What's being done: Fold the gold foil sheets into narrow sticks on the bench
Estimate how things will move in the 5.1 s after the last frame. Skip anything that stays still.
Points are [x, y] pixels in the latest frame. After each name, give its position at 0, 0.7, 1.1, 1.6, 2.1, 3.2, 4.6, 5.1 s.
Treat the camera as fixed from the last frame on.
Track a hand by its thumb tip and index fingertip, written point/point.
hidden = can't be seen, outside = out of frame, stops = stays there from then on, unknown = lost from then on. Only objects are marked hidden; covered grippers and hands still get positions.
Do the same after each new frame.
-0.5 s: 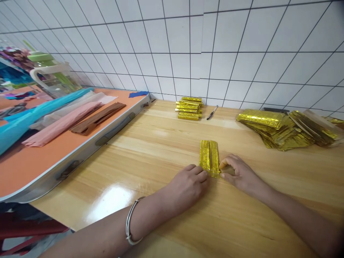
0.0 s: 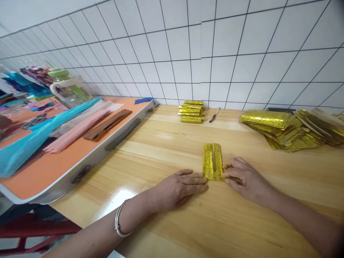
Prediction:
folded gold foil sheet: [213, 161] [213, 161] [224, 165] [228, 168] [224, 192] [222, 183] [223, 175] [223, 176]
left hand: [193, 194]/[210, 189] [203, 197]/[213, 182] [209, 187]/[213, 179] [216, 174]/[211, 173] [215, 171]/[217, 170] [217, 174]/[211, 165] [213, 184]/[220, 160] [215, 189]/[220, 164]
right hand: [230, 179]/[223, 179] [233, 179]/[221, 178] [231, 191]/[221, 195] [242, 164]/[238, 165] [240, 197]/[236, 202] [229, 169]/[223, 160] [234, 177]/[228, 155] [234, 181]/[229, 155]

